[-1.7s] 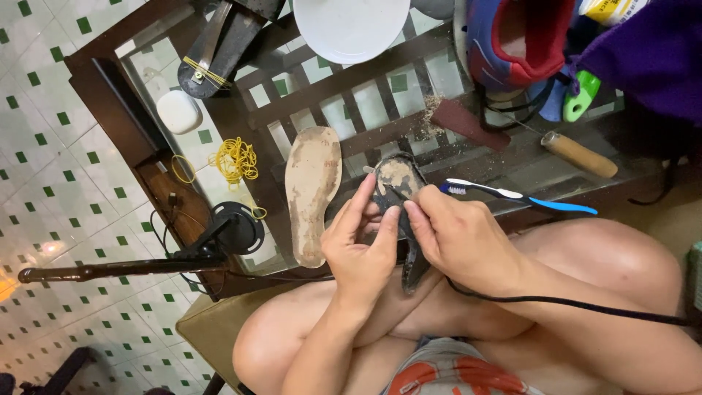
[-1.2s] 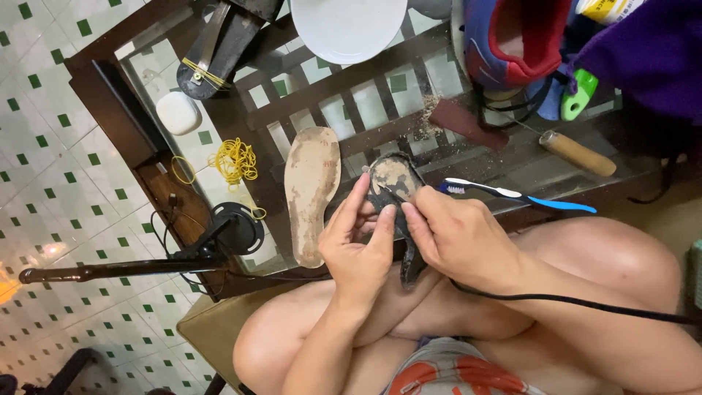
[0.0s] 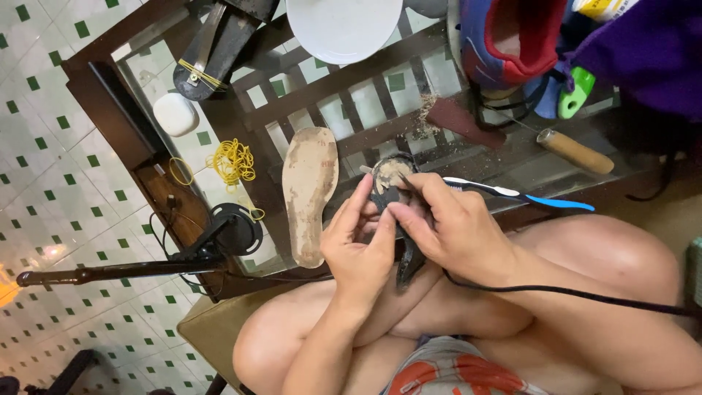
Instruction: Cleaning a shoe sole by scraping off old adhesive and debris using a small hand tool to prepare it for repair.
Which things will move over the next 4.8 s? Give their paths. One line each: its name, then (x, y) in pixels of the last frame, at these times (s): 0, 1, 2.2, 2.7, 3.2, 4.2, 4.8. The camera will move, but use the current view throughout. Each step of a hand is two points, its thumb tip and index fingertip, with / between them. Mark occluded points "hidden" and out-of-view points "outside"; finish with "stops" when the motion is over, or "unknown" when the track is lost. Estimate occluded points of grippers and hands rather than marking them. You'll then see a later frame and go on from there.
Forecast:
black worn shoe sole: (395, 206) (411, 234) (395, 219) stops
small wooden-handled scraping tool: (406, 183) (400, 173) (392, 195) (390, 192) (391, 191) (395, 190) (399, 189)
right hand: (395, 206)/(403, 192) (411, 171)/(416, 164) (400, 203)/(410, 212) (400, 202)/(407, 211) (402, 201)/(407, 210) (402, 199)/(406, 207) (406, 198)/(407, 203)

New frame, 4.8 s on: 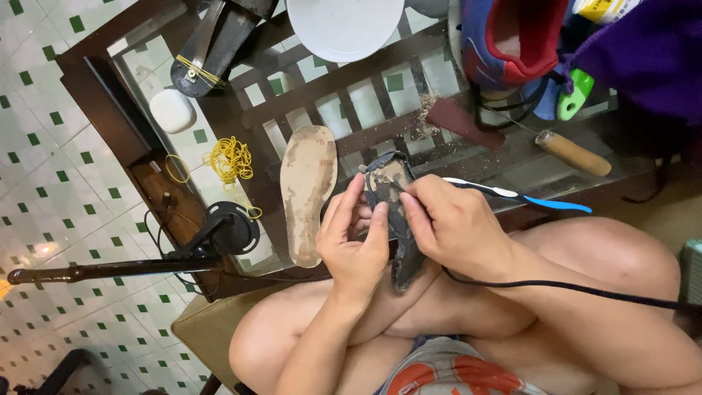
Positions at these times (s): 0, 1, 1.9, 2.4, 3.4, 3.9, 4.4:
black worn shoe sole: (396, 219) (397, 218) (397, 220) (397, 221) (397, 204) (407, 197) (411, 194)
small wooden-handled scraping tool: (399, 189) (407, 175) (398, 173) (421, 146) (459, 102) (527, 84) hidden
maroon sandpaper piece: (464, 123) (464, 123) (464, 123) (464, 123) (448, 106) (514, 91) hidden
left hand: (383, 202)/(358, 175) (375, 201)/(348, 175) (375, 198)/(349, 171) (368, 201)/(341, 170) (370, 189)/(340, 157) (378, 185)/(363, 154) (387, 186)/(368, 146)
right hand: (407, 198)/(407, 202) (416, 187)/(424, 195) (410, 173)/(401, 166) (407, 176)/(418, 166) (468, 125)/(473, 108) (533, 105)/(545, 104) (499, 122)/(525, 91)

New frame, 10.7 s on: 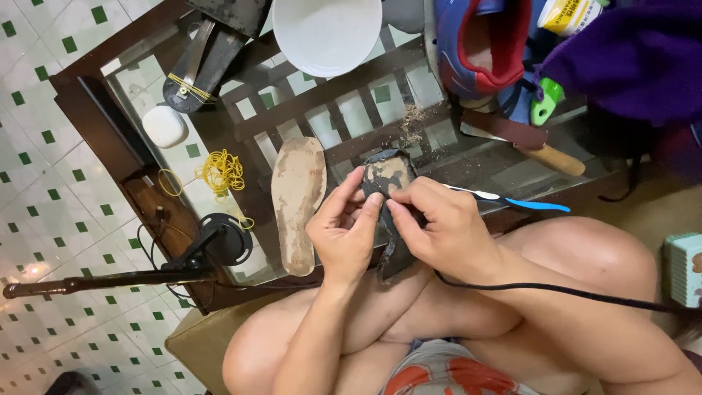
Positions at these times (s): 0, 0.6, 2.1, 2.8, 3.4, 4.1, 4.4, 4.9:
black worn shoe sole: (388, 202) (389, 202) (388, 203) (395, 220) (391, 219) (389, 203) stops
small wooden-handled scraping tool: (383, 193) (383, 192) (382, 192) (416, 224) (387, 196) stops

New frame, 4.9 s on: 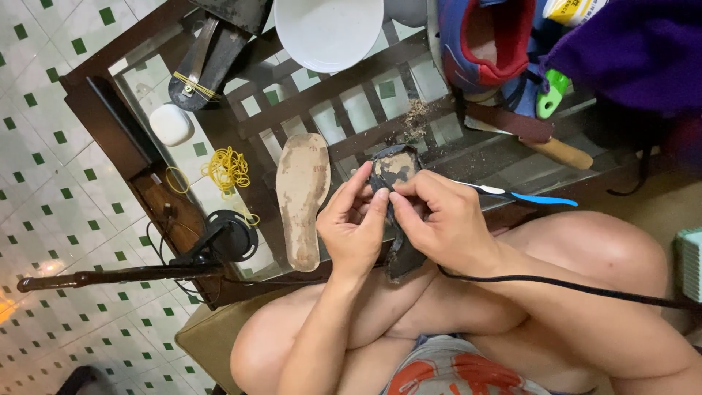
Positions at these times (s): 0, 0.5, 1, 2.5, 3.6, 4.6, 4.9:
black worn shoe sole: (394, 197) (392, 197) (393, 197) (394, 200) (393, 201) (394, 198) (398, 223)

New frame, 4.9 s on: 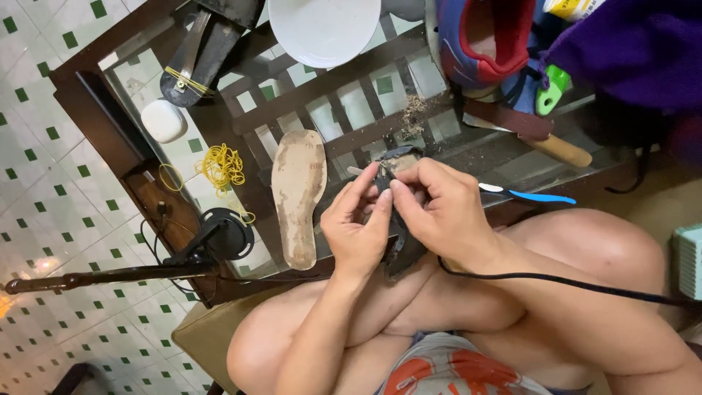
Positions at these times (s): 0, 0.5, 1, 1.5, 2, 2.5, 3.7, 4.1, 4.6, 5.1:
black worn shoe sole: (397, 219) (393, 197) (392, 197) (393, 197) (396, 203) (392, 196) (394, 209) (394, 199) (394, 199) (396, 208)

